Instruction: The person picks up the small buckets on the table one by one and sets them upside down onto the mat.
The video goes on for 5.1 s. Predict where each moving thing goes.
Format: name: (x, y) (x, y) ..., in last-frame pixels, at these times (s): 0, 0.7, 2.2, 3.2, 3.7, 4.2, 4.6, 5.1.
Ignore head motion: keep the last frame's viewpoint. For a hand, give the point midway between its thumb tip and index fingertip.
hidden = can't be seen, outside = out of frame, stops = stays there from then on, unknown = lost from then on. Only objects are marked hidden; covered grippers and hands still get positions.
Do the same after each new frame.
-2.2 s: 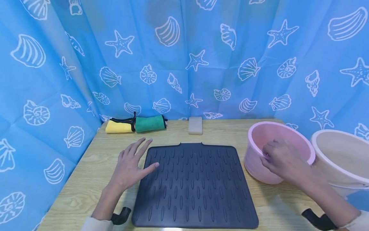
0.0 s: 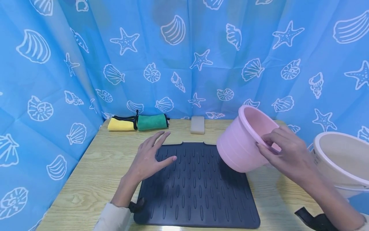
small pink bucket: (246, 141) (237, 139) (218, 142) (208, 136) (196, 137) (181, 136) (175, 136) (166, 140)
left hand: (176, 143) (183, 141) (198, 136) (189, 136) (177, 134) (162, 135) (157, 135) (148, 138)
right hand: (260, 143) (251, 142) (237, 143) (232, 140) (238, 139) (240, 148) (242, 156) (241, 166)

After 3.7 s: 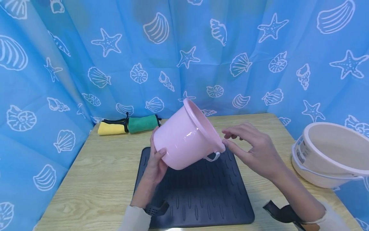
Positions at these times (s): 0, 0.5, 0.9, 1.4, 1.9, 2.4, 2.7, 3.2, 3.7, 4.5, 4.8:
small pink bucket: (185, 137) (170, 137) (164, 138) (155, 141) (144, 145) (133, 149) (125, 151) (108, 155) (100, 155) (102, 156) (105, 157)
left hand: (166, 135) (151, 137) (145, 138) (136, 141) (126, 144) (115, 147) (106, 149) (89, 153) (82, 152) (87, 151) (91, 150)
right hand: (225, 138) (228, 146) (230, 154) (230, 163) (231, 172) (234, 181) (234, 185) (232, 192) (232, 197) stops

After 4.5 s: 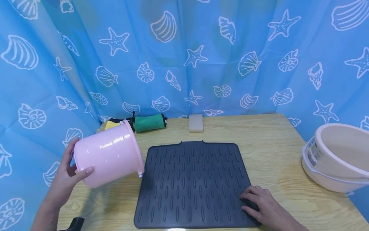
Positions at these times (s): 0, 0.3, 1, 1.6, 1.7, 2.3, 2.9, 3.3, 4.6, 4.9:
small pink bucket: (109, 155) (112, 156) (133, 155) (140, 152) (141, 152) (151, 152) (160, 151) (163, 152) (167, 154) (169, 154)
left hand: (94, 150) (98, 149) (119, 142) (131, 136) (132, 136) (145, 134) (158, 132) (164, 131) (177, 132) (181, 133)

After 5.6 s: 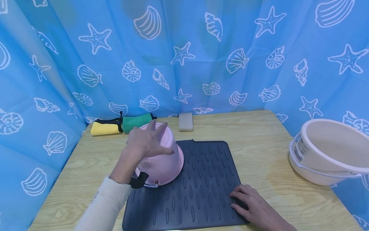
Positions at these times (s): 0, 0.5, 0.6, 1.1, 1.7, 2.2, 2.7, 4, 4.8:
left hand: (174, 136) (175, 137) (175, 137) (173, 126) (192, 150) (205, 172) (207, 182) (208, 196) (208, 196)
right hand: (230, 198) (231, 197) (230, 198) (231, 198) (231, 198) (231, 198) (231, 198) (254, 169) (300, 140)

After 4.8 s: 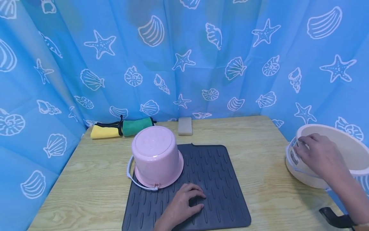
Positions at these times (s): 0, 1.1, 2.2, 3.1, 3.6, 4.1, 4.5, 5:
beige bucket with label: (324, 157) (310, 149) (283, 143) (254, 142) (244, 142) (238, 140) (236, 137) (235, 138)
left hand: (207, 198) (207, 198) (207, 198) (206, 198) (207, 198) (207, 191) (204, 162) (205, 141)
right hand: (296, 143) (301, 148) (278, 145) (256, 143) (253, 140) (252, 136) (254, 132) (254, 131)

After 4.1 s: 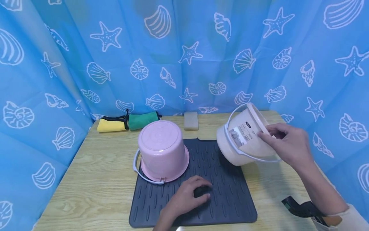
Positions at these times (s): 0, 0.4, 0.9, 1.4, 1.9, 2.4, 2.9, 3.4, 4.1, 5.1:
beige bucket with label: (247, 136) (244, 133) (243, 135) (238, 137) (234, 139) (228, 130) (223, 128) (221, 131) (218, 134) (216, 141)
left hand: (213, 187) (210, 158) (212, 136) (215, 131) (218, 132) (214, 123) (212, 118) (217, 119) (218, 122) (222, 125)
right hand: (261, 132) (264, 128) (264, 127) (262, 129) (258, 130) (261, 136) (246, 161) (230, 193) (228, 197) (228, 197)

